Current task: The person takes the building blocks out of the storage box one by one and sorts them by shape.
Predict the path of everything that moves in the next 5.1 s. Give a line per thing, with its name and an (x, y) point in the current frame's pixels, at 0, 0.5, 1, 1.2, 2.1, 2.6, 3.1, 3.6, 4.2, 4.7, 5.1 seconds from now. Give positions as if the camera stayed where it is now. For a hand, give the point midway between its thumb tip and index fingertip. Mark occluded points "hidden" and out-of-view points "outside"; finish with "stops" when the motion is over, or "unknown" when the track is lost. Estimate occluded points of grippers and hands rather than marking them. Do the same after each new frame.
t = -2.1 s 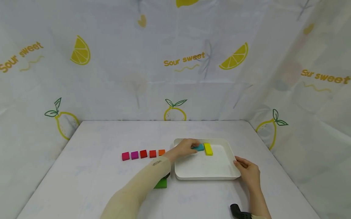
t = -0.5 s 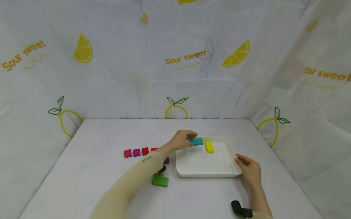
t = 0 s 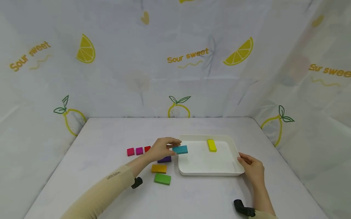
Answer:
teal rectangular block: (180, 150) (168, 171) (165, 182) (163, 184) (161, 189) (159, 190) (163, 191) stops
left hand: (183, 149) (171, 170) (169, 181) (168, 183) (166, 189) (166, 190) (169, 182) (197, 157) (222, 134) (225, 139) (224, 143)

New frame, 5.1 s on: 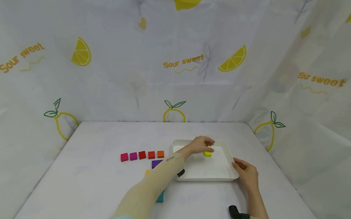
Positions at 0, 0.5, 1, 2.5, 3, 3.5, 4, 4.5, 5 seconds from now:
yellow rectangular block: (207, 152) (208, 153) (207, 152) (210, 153) (211, 152) (201, 139) (168, 140) (145, 178) (146, 204)
left hand: (219, 147) (216, 155) (216, 150) (217, 153) (217, 151) (207, 137) (174, 138) (151, 175) (152, 201)

